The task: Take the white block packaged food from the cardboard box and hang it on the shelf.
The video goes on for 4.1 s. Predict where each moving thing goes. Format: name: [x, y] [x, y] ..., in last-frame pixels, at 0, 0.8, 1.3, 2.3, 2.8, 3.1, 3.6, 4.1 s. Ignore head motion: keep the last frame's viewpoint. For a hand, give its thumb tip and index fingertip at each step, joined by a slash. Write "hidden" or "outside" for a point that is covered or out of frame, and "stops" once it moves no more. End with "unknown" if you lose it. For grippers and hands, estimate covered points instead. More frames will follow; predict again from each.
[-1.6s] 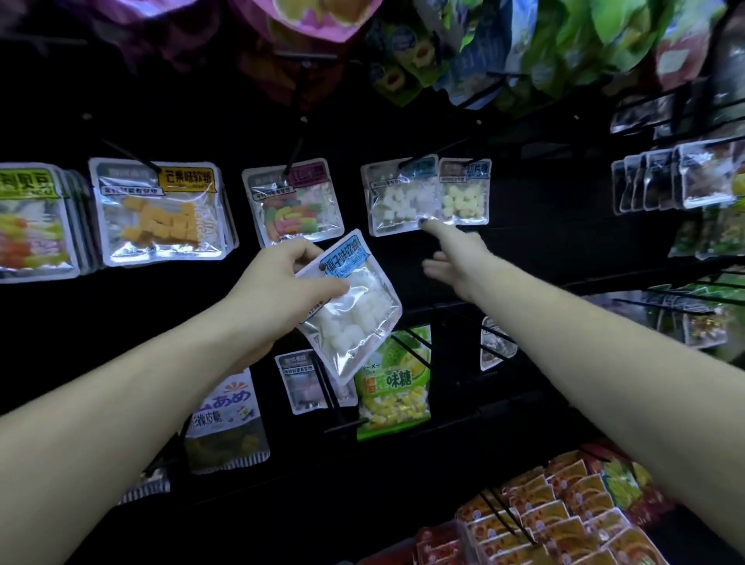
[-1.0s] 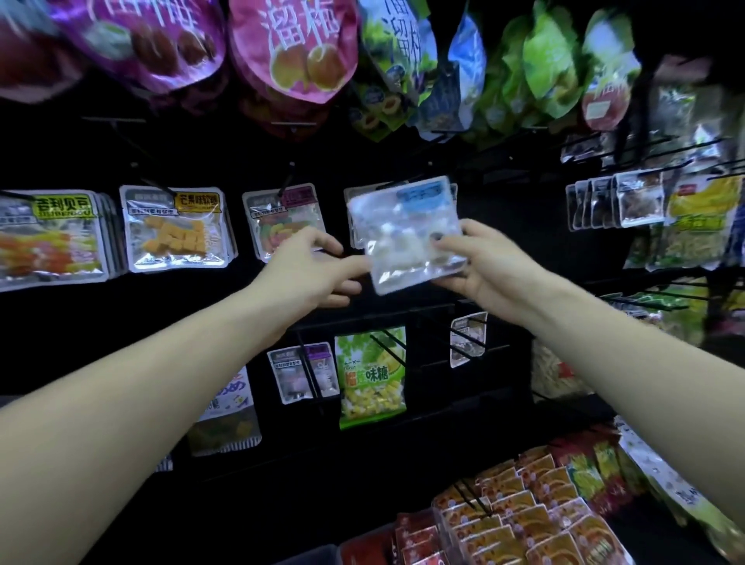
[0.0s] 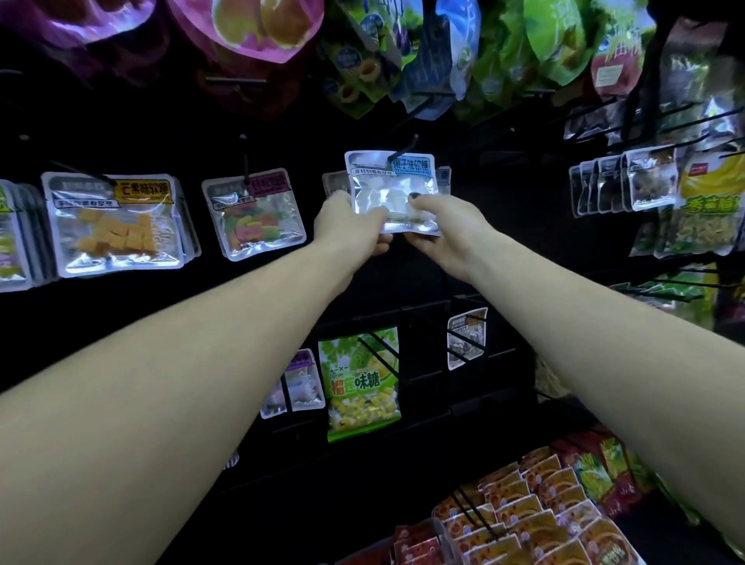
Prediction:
white block candy packet: [392, 192] [361, 205] stops
left hand: [381, 212]/[373, 209] [330, 254]/[328, 254] outside outside outside outside outside outside
right hand: [407, 202]/[409, 201] [392, 232]/[420, 242] outside/[251, 558] outside outside outside outside outside

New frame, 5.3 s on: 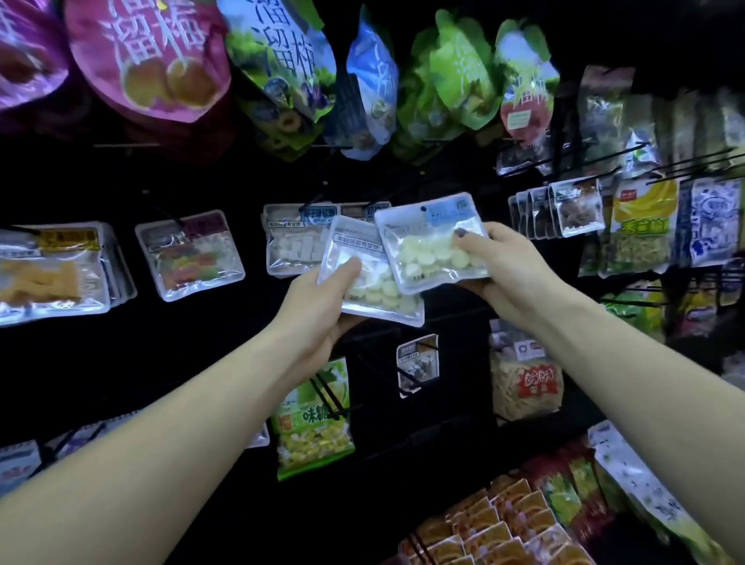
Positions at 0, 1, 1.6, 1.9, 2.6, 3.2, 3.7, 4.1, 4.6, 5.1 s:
blue-label milk tablet packet: [433, 242] [405, 219] [373, 230] [357, 218] [357, 218] [357, 218] [357, 218] [357, 218] [357, 218] hidden
blue-label milk tablet packet: [372, 275] [365, 280] [339, 292] [347, 268] [432, 208] [431, 209] [427, 206] [419, 214] [383, 228] [365, 245]
left hand: [355, 262]/[368, 264] [352, 268]/[363, 272] [326, 284]/[341, 285] [335, 264]/[344, 260] [416, 229]/[422, 218] [422, 232]/[424, 222] [419, 225]/[424, 218] [414, 233]/[420, 227] [362, 269]/[367, 273] [321, 296]/[328, 296]
right hand: [455, 238]/[449, 240] [423, 217]/[423, 216] [381, 229]/[394, 240] [400, 238]/[398, 271] [447, 215]/[444, 208] [451, 217]/[444, 205] [449, 211]/[444, 200] [444, 216]/[440, 208] [400, 231]/[405, 226] [390, 246]/[413, 254]

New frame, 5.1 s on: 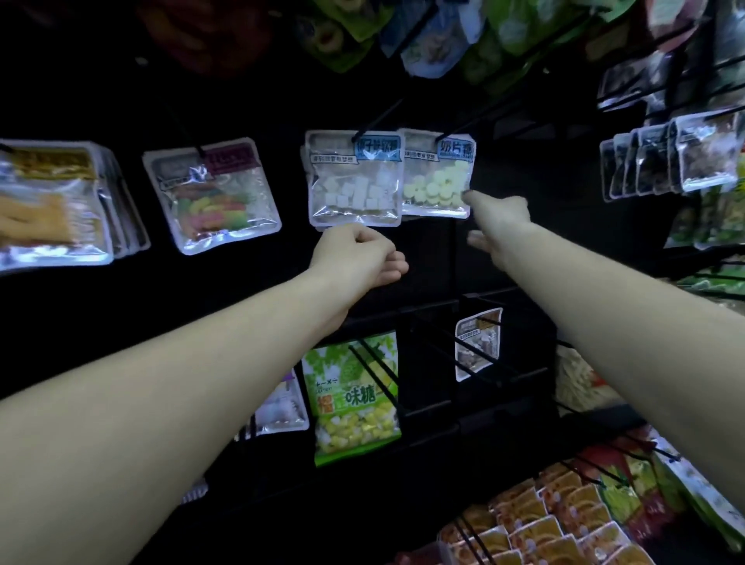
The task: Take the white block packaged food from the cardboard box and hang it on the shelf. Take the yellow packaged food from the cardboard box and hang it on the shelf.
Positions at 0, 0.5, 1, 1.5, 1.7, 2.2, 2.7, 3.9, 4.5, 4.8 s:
left hand: [382, 253]/[392, 253] outside outside outside outside outside outside outside outside unknown
right hand: [463, 194]/[487, 207] outside/[280, 542] outside outside outside outside outside outside outside outside

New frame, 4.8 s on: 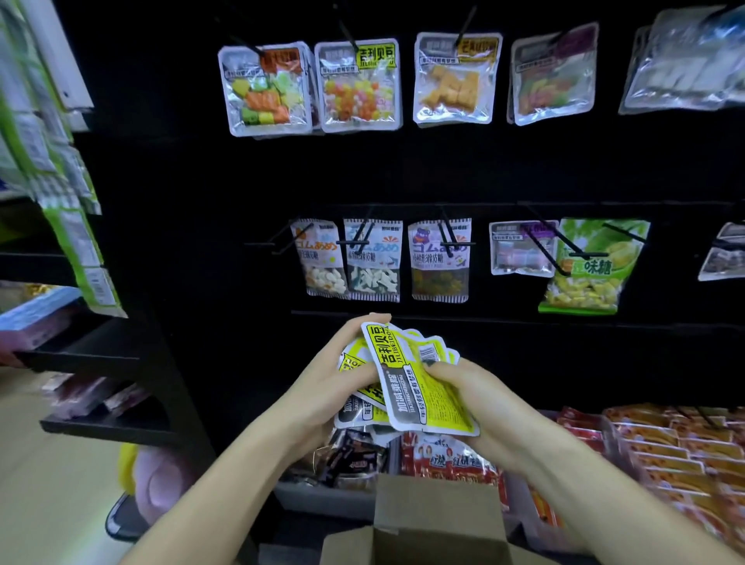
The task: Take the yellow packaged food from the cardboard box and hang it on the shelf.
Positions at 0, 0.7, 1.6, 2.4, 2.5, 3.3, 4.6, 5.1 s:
yellow jelly bean packet: [417, 380] [391, 343] [363, 82] [335, 62] [335, 64] [354, 84] [337, 62] [337, 62]
yellow jelly bean packet: hidden hidden [295, 188] [280, 179] [279, 177] [280, 161] [311, 194] [332, 141]
yellow jelly bean packet: hidden hidden [273, 242] [264, 237] [265, 235] [268, 224] [292, 231] [298, 227]
yellow jelly bean packet: hidden hidden [301, 258] [293, 253] [293, 251] [294, 241] [308, 248] [297, 247]
left hand: [393, 363]/[394, 321] [360, 313]/[360, 322] [285, 182]/[288, 175] [280, 170]/[281, 164] [279, 167]/[279, 163] [282, 157]/[285, 153] [297, 178]/[310, 199] [279, 208]/[280, 211]
right hand: [425, 366]/[406, 362] [415, 333]/[407, 291] [377, 73]/[373, 75] [349, 51]/[352, 64] [351, 55]/[354, 67] [364, 85]/[382, 119] [340, 231]/[322, 192] [358, 158]/[351, 166]

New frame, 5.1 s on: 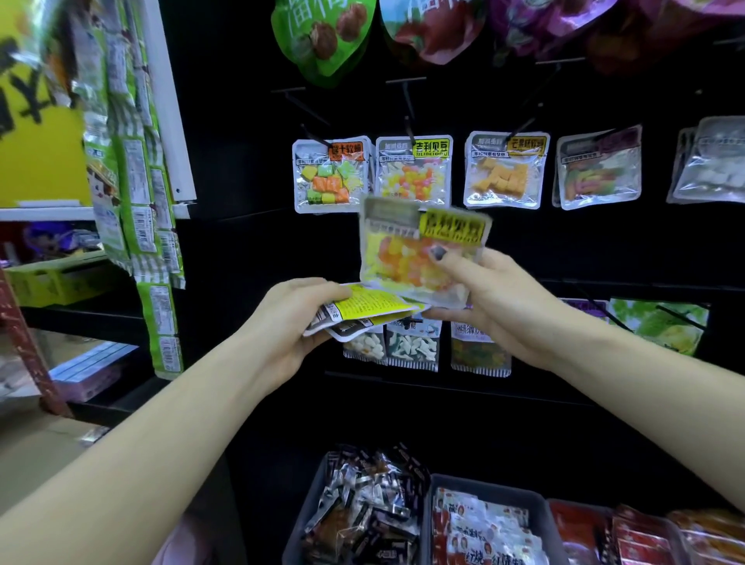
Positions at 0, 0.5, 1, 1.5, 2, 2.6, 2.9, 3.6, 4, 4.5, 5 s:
yellow jelly bean packet: [421, 252] [411, 171] [401, 160] [409, 171] [412, 172] [412, 172] [412, 172] hidden hidden hidden hidden
yellow jelly bean packet: [361, 308] [357, 281] [371, 264] [372, 265] [371, 263] [378, 277] [399, 252] [408, 158] [403, 155] [411, 167] [415, 170]
yellow jelly bean packet: [359, 327] [366, 311] [373, 298] [375, 302] [376, 306] [378, 324] [384, 314] [341, 289] [341, 291] [350, 288] [366, 274]
left hand: [344, 288]/[346, 292] [358, 271]/[320, 241] [374, 254]/[335, 227] [374, 259]/[338, 229] [374, 250]/[339, 225] [372, 246]/[356, 256] [359, 218]/[362, 268] [332, 266]/[322, 267] [341, 269]/[327, 266] [345, 266]/[341, 262] [368, 266]/[366, 252]
right hand: [429, 253]/[417, 256] [412, 179]/[418, 173] [410, 166]/[413, 163] [412, 170]/[435, 176] [422, 194]/[468, 202] [394, 304]/[374, 244] [424, 241]/[419, 261] [422, 157]/[438, 154] [415, 155]/[420, 152] [415, 171]/[427, 173] [424, 196]/[439, 223]

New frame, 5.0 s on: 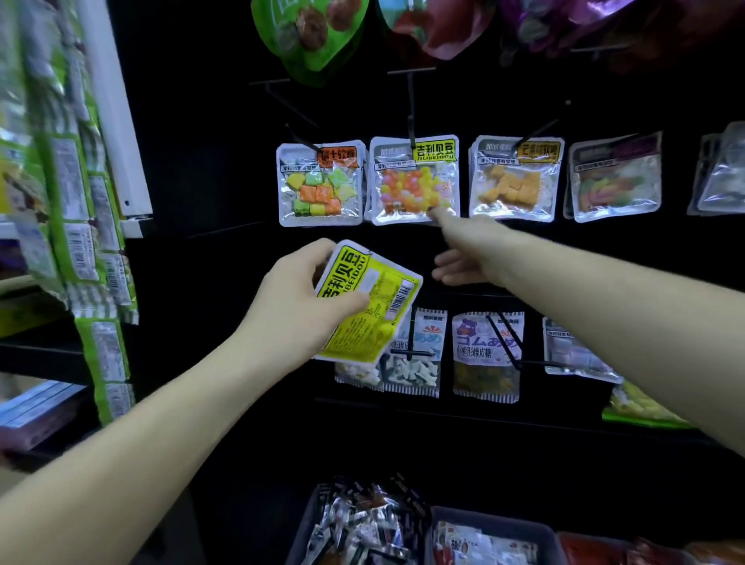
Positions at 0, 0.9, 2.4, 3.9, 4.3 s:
yellow jelly bean packet: [364, 303] [455, 293] [407, 166] [422, 184] hidden
left hand: [365, 292]/[363, 276] [414, 291]/[427, 241] [384, 169]/[374, 159] [389, 273]/[371, 256] outside
right hand: [426, 208]/[443, 238] [468, 284]/[457, 282] [419, 167]/[424, 178] [486, 277]/[493, 268] outside

